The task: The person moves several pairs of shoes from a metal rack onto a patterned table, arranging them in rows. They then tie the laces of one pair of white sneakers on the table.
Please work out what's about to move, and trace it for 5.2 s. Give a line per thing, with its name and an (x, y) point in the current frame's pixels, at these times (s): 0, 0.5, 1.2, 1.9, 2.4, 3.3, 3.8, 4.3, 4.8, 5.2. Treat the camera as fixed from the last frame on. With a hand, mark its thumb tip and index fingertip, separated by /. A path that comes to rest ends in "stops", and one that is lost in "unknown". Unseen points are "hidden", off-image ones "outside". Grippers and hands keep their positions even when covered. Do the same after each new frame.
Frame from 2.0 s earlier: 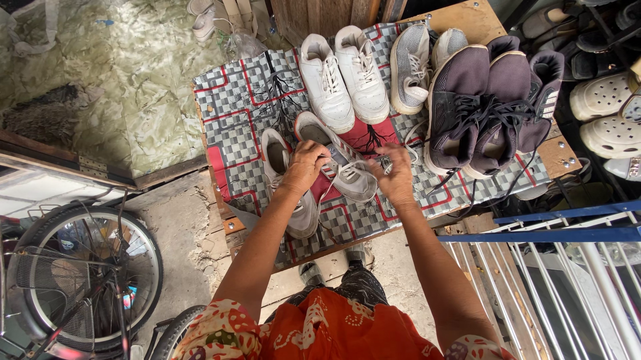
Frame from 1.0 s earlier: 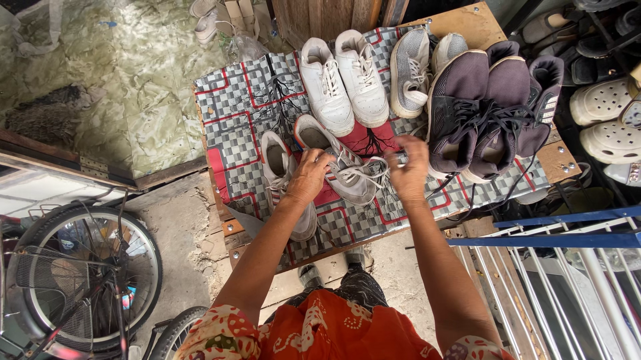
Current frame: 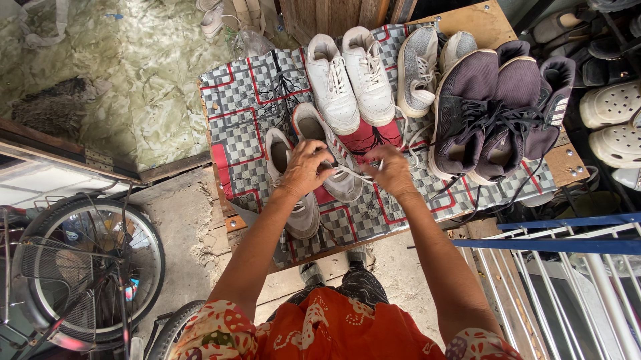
left hand: (335, 173)/(330, 162) (333, 174)/(329, 167) (333, 176)/(328, 171) (327, 170)/(326, 168) (318, 156)/(322, 151) (324, 171)/(323, 146) (329, 175)/(326, 141) (327, 174)/(321, 140) stops
right hand: (360, 166)/(367, 157) (360, 146)/(359, 143) (352, 130)/(355, 122) (342, 165)/(346, 152) (345, 162)/(349, 150) (368, 159)/(368, 158) (347, 175)/(342, 170) (340, 174)/(340, 170) (403, 139)/(411, 134) (343, 171)/(340, 167)

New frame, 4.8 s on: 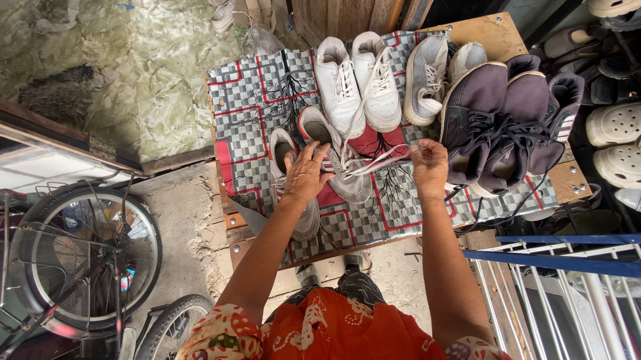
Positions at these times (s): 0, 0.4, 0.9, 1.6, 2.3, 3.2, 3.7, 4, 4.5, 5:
left hand: (332, 177)/(327, 145) (333, 177)/(327, 145) (332, 177)/(326, 144) (331, 167)/(316, 151) (331, 168)/(327, 149) (342, 171)/(339, 171) (342, 181)/(333, 174) (331, 159)/(334, 164) (348, 174)/(344, 158) (326, 147)/(330, 151)
right hand: (410, 146)/(419, 142) (348, 175)/(345, 170) (408, 136)/(412, 137) (350, 171)/(347, 167) (362, 163)/(367, 157) (354, 170)/(360, 163) stops

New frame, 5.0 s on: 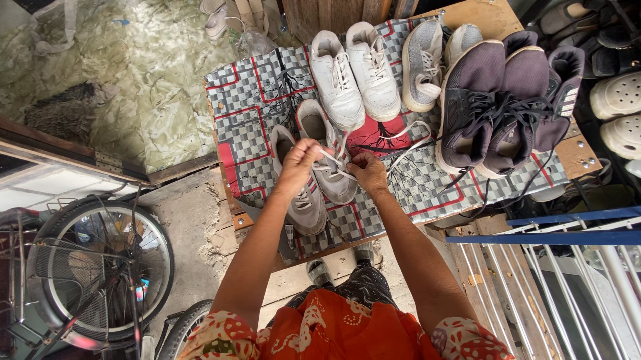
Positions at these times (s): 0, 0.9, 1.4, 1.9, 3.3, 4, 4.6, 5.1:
left hand: (318, 146)/(323, 150) (332, 159)/(331, 158) (321, 156)/(305, 129) (335, 182)/(329, 174) (324, 163)/(320, 162) (318, 163)/(312, 161) (318, 165)/(313, 164) (328, 177)/(322, 170)
right hand: (347, 166)/(353, 162) (347, 167)/(353, 163) (349, 178)/(359, 165) (381, 114)/(394, 94) (352, 203)/(357, 195) (349, 201)/(356, 197) (339, 159)/(339, 156) (346, 78)/(366, 37)

